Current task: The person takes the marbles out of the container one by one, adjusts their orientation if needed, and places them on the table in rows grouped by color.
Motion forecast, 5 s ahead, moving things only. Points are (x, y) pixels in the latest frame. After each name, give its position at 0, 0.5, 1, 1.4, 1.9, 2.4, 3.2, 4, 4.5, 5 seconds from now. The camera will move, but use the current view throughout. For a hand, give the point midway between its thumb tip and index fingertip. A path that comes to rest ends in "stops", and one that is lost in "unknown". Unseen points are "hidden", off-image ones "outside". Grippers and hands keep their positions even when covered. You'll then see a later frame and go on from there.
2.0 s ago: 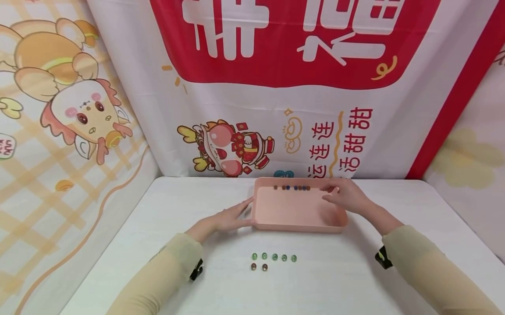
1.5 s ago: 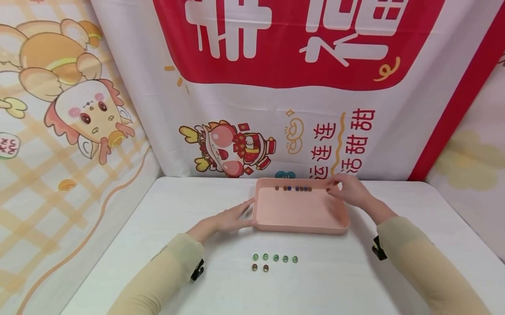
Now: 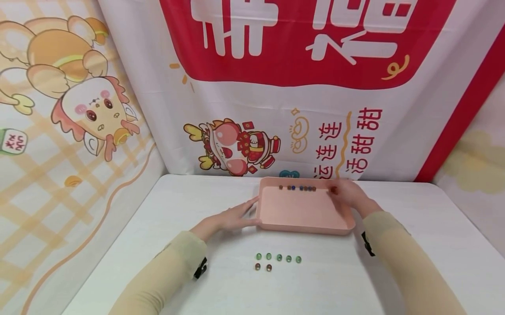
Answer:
amber glass marble: (332, 190) (334, 192) (333, 194) (334, 189) (331, 189) (322, 195) (297, 226) (281, 260) (280, 268) (279, 268)
right hand: (323, 191) (326, 194) (326, 194) (326, 190) (325, 190) (315, 196) (291, 227) (275, 259) (275, 269) (274, 270)

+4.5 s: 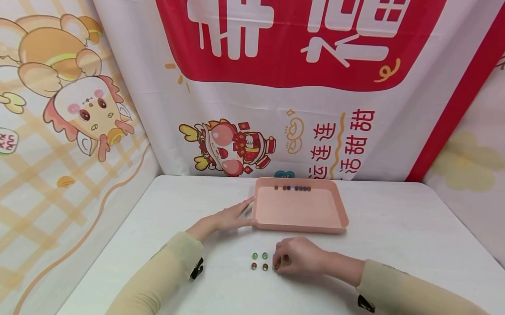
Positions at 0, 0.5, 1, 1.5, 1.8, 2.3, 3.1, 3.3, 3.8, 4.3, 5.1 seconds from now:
right hand: (271, 268) (270, 269) (278, 244) (296, 208) (304, 196) stops

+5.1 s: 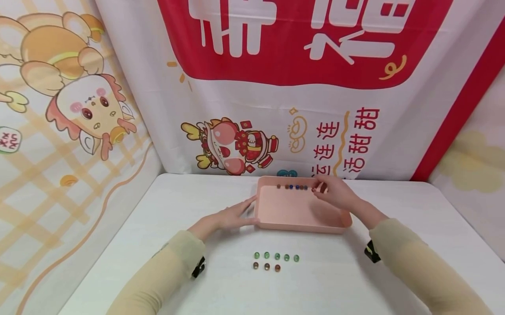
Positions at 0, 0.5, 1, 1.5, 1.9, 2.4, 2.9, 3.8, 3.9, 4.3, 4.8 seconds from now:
amber glass marble: (313, 190) (309, 202) (296, 227) (289, 251) (288, 263) (287, 266) stops
right hand: (308, 192) (304, 204) (292, 229) (285, 252) (284, 264) (283, 268) (282, 268) (293, 206) (295, 200) (298, 190) (296, 189)

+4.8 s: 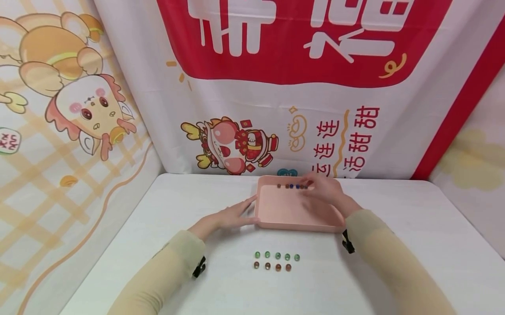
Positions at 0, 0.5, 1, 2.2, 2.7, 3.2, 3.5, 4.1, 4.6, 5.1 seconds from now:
brown glass marble: (302, 186) (302, 186) (302, 189) (306, 189) (308, 188) (308, 198) (306, 213) (301, 252) (299, 265) (299, 267)
right hand: (296, 188) (295, 190) (295, 193) (300, 191) (301, 192) (302, 201) (300, 215) (296, 252) (296, 265) (294, 268)

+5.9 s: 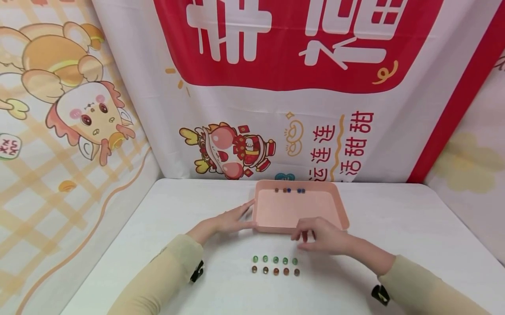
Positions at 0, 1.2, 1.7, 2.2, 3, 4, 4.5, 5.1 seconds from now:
amber glass marble: (285, 190) (285, 190) (285, 190) (282, 191) (283, 196) (286, 189) (290, 189) (297, 207)
right hand: (290, 243) (288, 190) (278, 193) (274, 194) (280, 200) (282, 192) (285, 192) (291, 210)

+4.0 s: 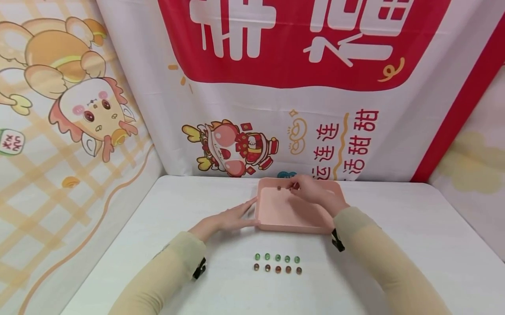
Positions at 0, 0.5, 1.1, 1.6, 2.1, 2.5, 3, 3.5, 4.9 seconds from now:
amber glass marble: (289, 187) (293, 188) (299, 206) (308, 228) (309, 256) (309, 266) (310, 270) stops
right hand: (284, 191) (288, 190) (293, 209) (302, 230) (304, 256) (305, 266) (306, 272) (303, 269) (288, 195)

